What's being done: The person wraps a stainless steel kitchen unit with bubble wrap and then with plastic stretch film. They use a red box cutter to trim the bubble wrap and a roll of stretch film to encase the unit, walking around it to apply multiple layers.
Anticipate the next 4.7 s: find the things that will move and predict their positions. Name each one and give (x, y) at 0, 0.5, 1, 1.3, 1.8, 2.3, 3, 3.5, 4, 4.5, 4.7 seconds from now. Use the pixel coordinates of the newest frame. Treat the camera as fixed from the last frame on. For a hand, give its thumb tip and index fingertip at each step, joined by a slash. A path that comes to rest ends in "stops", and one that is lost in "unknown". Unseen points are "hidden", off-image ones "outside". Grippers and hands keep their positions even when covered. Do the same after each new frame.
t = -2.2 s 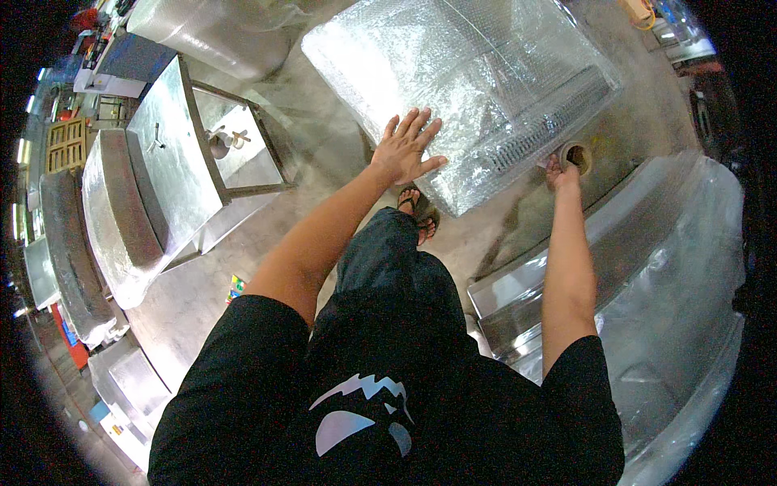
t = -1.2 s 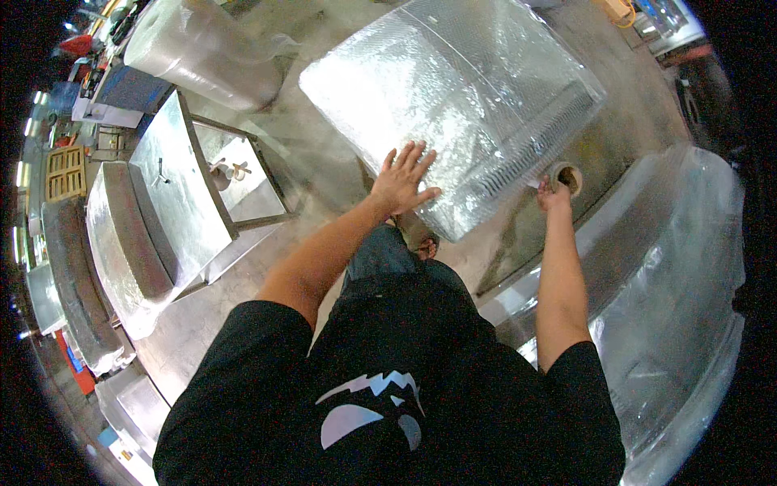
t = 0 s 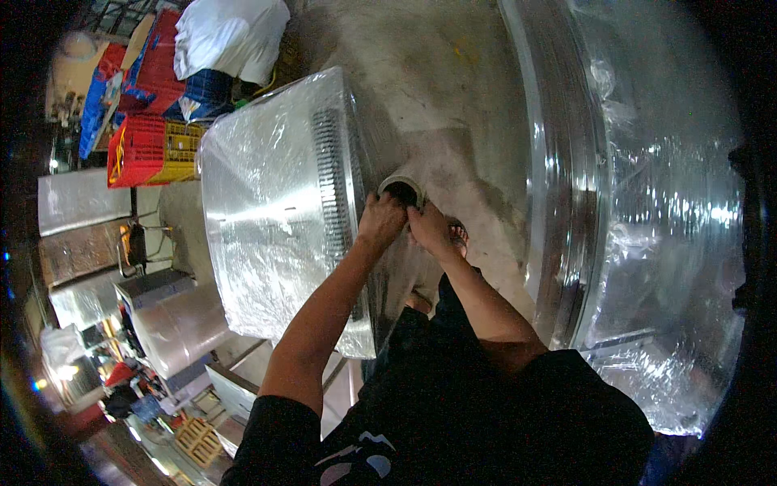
roll of clear stretch film: (403, 197) (415, 205) (404, 218) (434, 276) (439, 386) (388, 340) (387, 333) (345, 344) (277, 352) (244, 323) (237, 309)
left hand: (400, 219)/(402, 205) (400, 234)/(408, 223) (391, 251)/(403, 238) (420, 326)/(411, 310) (396, 437)/(403, 429) (346, 379)/(320, 351) (316, 370)/(307, 361) (279, 369)/(282, 350) (230, 382)/(233, 365) (204, 346)/(208, 335) (198, 329)/(200, 319)
right hand: (409, 205)/(419, 208) (439, 169)/(442, 173) (429, 179)/(424, 176) (480, 228)/(469, 222) (498, 335)/(485, 322) (467, 330)/(465, 322) (479, 341)/(474, 332) (407, 378)/(406, 361) (336, 376)/(341, 360) (293, 345)/(301, 329) (285, 328)/(292, 313)

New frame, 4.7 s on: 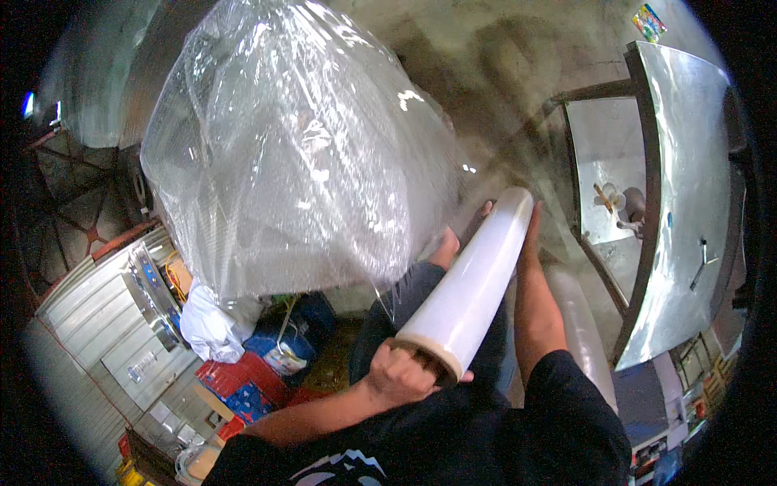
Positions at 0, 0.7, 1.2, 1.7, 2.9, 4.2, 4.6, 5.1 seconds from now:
roll of clear stretch film: (474, 282) (431, 290) (428, 272) (415, 290) (356, 316) (379, 299) (357, 295) (335, 305)
left hand: (464, 374)/(434, 358) (365, 335)/(375, 330) (360, 343)/(375, 338) (339, 340)/(355, 341) (347, 331)/(344, 325) (392, 281)/(410, 276) (362, 280)/(380, 267) (344, 292)/(361, 279)
right hand: (539, 204)/(514, 196) (516, 241)/(497, 223) (501, 210)/(485, 201) (493, 240)/(478, 231) (355, 323)/(369, 303) (340, 314)/(341, 305) (323, 307)/(326, 294) (304, 317)/(306, 309)

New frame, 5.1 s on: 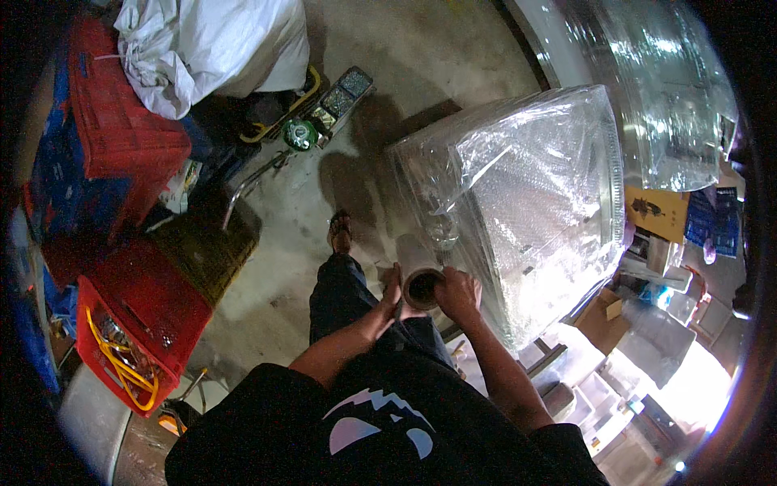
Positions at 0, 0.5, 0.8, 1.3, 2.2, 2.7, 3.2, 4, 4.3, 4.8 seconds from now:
roll of clear stretch film: (416, 282) (396, 248) (398, 241) (399, 200) (405, 226) (420, 240) (418, 198) (448, 158) (456, 158) (472, 127)
left hand: (396, 263)/(419, 274) (372, 232)/(386, 244) (382, 221)/(398, 223) (367, 193)/(401, 191) (381, 209)/(406, 212) (406, 221)/(415, 211) (400, 174)/(419, 187) (455, 139)/(460, 166) (461, 147)/(448, 162) (478, 129)/(471, 140)
right hand: (440, 286)/(445, 282) (420, 251)/(424, 244) (418, 244)/(425, 239) (417, 206)/(428, 208) (439, 180)/(441, 181) (431, 235)/(422, 221) (447, 189)/(450, 185) (487, 168)/(489, 166) (494, 160)/(492, 155) (496, 132)/(493, 138)

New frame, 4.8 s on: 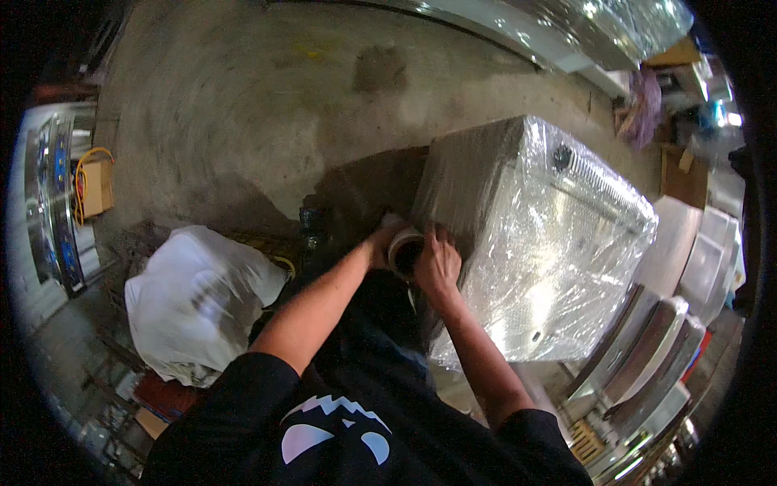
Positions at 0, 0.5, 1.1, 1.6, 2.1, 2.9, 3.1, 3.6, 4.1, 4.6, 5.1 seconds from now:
roll of clear stretch film: (403, 245) (415, 199) (415, 148) (449, 120) (482, 112) (528, 120) (535, 134) (566, 146) (578, 157) (584, 170) (601, 196)
left hand: (411, 235)/(418, 236) (413, 184)/(429, 199) (419, 121)/(423, 155) (452, 120)/(441, 137) (494, 115)/(480, 131) (533, 125)/(512, 127) (531, 130)/(509, 135) (565, 143)/(549, 139) (570, 161)/(557, 153) (569, 171)/(558, 161) (594, 204)/(582, 192)
right hand: (422, 246)/(426, 245) (424, 220)/(436, 226) (419, 172)/(425, 183) (459, 122)/(463, 124) (489, 129)/(486, 137) (546, 136)/(544, 142) (555, 142)/(544, 146) (578, 153)/(571, 155) (595, 168)/(589, 170) (604, 177)/(598, 180) (613, 202)/(607, 204)

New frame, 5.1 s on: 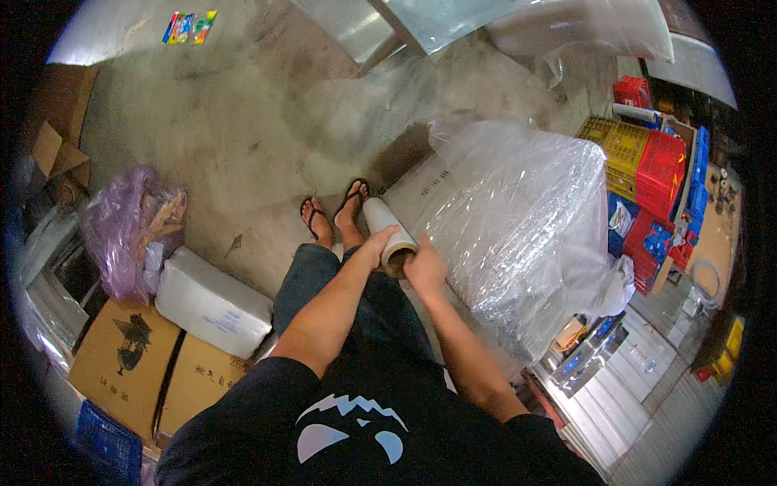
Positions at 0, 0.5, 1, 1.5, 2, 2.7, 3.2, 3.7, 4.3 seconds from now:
roll of clear stretch film: (388, 237) (410, 199) (427, 169) (451, 147) (475, 149) (496, 132) (510, 124) (536, 119) (542, 133)
left hand: (397, 225)/(399, 237) (397, 179)/(411, 201) (422, 155)/(398, 168) (459, 146)/(441, 161) (475, 140)/(464, 159) (504, 126)/(489, 141) (501, 110)/(489, 128) (534, 106)/(516, 117) (551, 135)/(531, 127)
right hand: (409, 255)/(416, 250) (429, 215)/(433, 223) (454, 188)/(456, 192) (477, 167)/(478, 165) (488, 169)/(486, 176) (503, 151)/(499, 164) (531, 135)/(528, 143) (548, 128)/(545, 135) (545, 141)/(540, 144)

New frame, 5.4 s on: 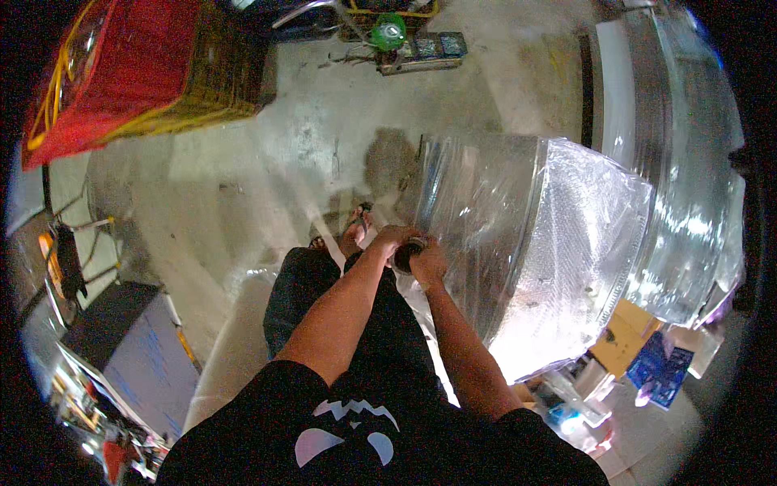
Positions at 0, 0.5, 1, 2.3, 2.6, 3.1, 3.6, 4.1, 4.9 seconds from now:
roll of clear stretch film: (404, 249) (421, 214) (427, 169) (471, 134) (474, 133) (490, 135) (495, 131) (501, 134) (541, 139)
left hand: (411, 231)/(416, 234) (425, 213)/(428, 204) (438, 144)/(438, 169) (479, 134)/(462, 145) (501, 151)/(469, 145) (505, 154)/(486, 134) (507, 138)/(498, 139) (518, 131)/(500, 134) (548, 141)/(531, 145)
right hand: (418, 254)/(423, 249) (423, 229)/(427, 231) (433, 197)/(436, 203) (483, 144)/(477, 155) (477, 152)/(473, 165) (480, 146)/(478, 160) (483, 144)/(483, 160) (497, 155)/(493, 168) (546, 144)/(541, 150)

